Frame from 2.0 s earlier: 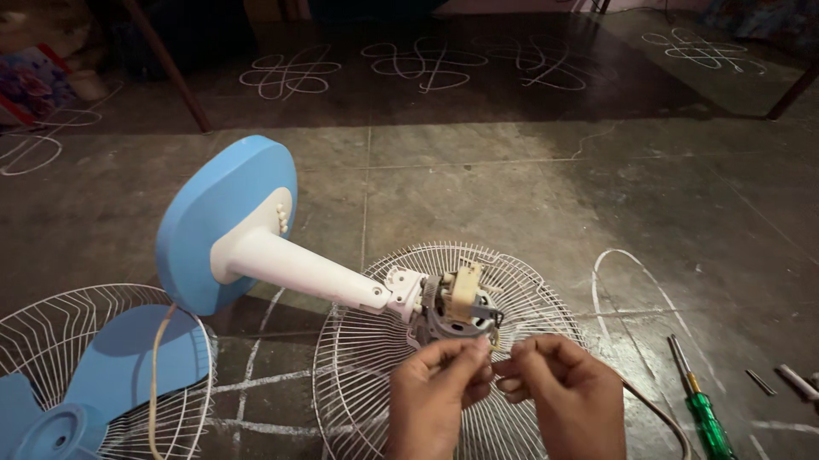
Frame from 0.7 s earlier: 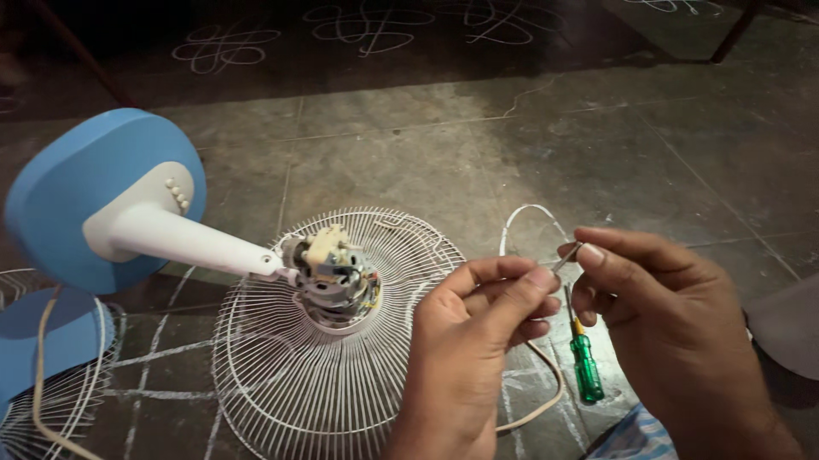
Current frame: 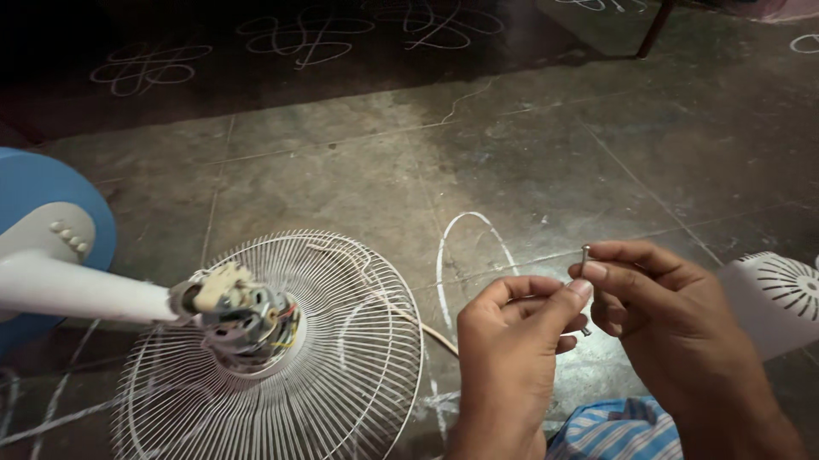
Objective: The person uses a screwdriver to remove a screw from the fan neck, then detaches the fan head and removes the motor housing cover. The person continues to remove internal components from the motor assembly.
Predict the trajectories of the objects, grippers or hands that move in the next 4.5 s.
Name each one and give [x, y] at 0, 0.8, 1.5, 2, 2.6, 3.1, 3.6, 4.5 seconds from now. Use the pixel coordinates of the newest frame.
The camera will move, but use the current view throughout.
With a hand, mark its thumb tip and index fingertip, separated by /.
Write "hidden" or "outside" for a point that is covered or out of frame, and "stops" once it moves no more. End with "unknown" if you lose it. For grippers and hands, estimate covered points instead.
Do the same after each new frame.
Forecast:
blue and white table fan with exposed motor and rear guard: [187, 303] [187, 303] [187, 303] [187, 303] [187, 303] [187, 303] [187, 303] [216, 285]
long metal screw: [585, 263] [565, 318] [557, 319] stops
left hand: [579, 290]/[560, 289] [558, 340]/[543, 316] [557, 337]/[539, 311] [423, 334]/[421, 306] [154, 345]/[129, 342] [215, 340]/[135, 345] [212, 339]/[154, 335] [278, 340]/[182, 339]
right hand: [605, 266]/[591, 251] [569, 316]/[580, 311] [567, 294]/[586, 300] [538, 288]/[564, 289] [463, 281]/[489, 267] [300, 369]/[318, 294] [337, 358]/[337, 306] [330, 353]/[352, 258]

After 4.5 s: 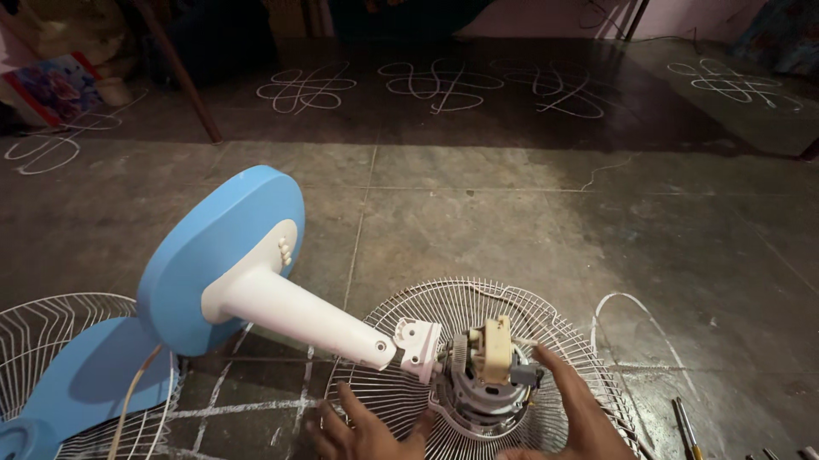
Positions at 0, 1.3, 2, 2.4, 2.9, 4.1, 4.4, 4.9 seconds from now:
blue and white table fan with exposed motor and rear guard: [420, 349] [433, 333] [421, 314] [426, 319] [428, 322] [454, 380] [454, 380] [444, 351]
green-handled screwdriver: [688, 436] [688, 436] [688, 436] [688, 436] [688, 436] [688, 436] [688, 436] outside
left hand: [436, 411]/[338, 383] [413, 390]/[348, 314] [397, 376]/[392, 367] [458, 390]/[428, 378] [454, 402]/[415, 360] outside/[383, 424] outside/[454, 455] outside/[443, 435]
right hand: [509, 451]/[537, 343] [472, 452]/[499, 383] outside/[485, 379] outside/[483, 381] outside/[480, 378] outside outside outside

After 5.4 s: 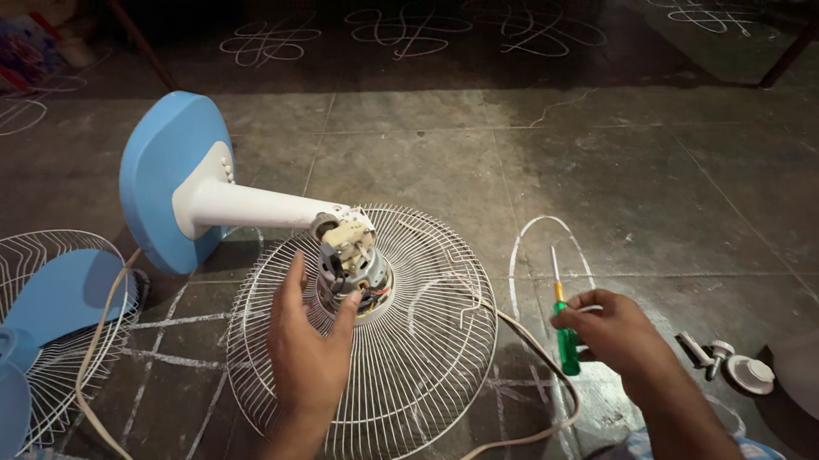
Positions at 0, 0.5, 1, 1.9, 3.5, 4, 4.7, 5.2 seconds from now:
blue and white table fan with exposed motor and rear guard: [328, 224] [328, 224] [327, 204] [337, 210] [332, 204] [325, 207] stops
green-handled screwdriver: [563, 319] [468, 301] [400, 325] [407, 326] [409, 321] [399, 314] [416, 319] [401, 322]
left hand: [355, 296]/[294, 256] [330, 259]/[308, 220] [320, 244]/[310, 212] [324, 251]/[325, 230] [317, 243]/[314, 213] [311, 240]/[313, 212] [307, 240]/[305, 211] [316, 245]/[319, 227]
right hand: [556, 316]/[564, 314] [451, 284]/[445, 280] [382, 316]/[378, 321] [400, 321]/[394, 327] [403, 320]/[395, 314] [363, 294]/[333, 310] [389, 292]/[365, 300] [368, 301]/[349, 305]

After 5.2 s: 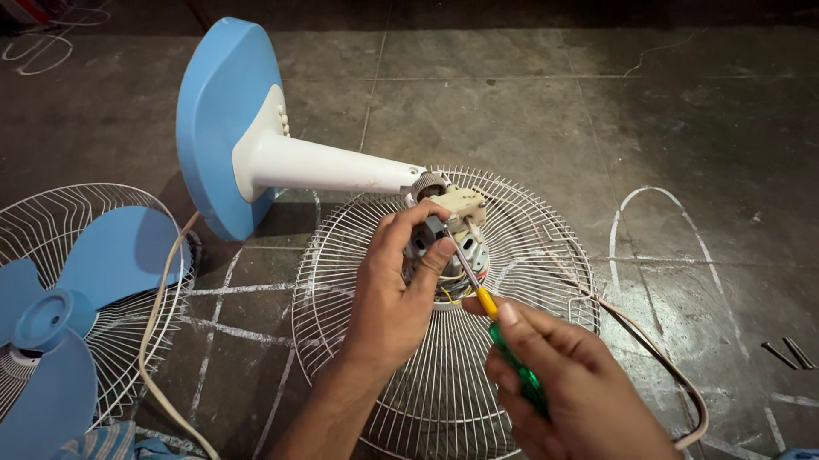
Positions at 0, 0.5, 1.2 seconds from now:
green-handled screwdriver: [494, 319] [516, 325] [503, 310]
left hand: [455, 242]/[449, 216] [462, 250]/[445, 209] [456, 242]/[431, 195]
right hand: [511, 315]/[477, 314] [532, 317]/[511, 316] [492, 331]/[498, 296]

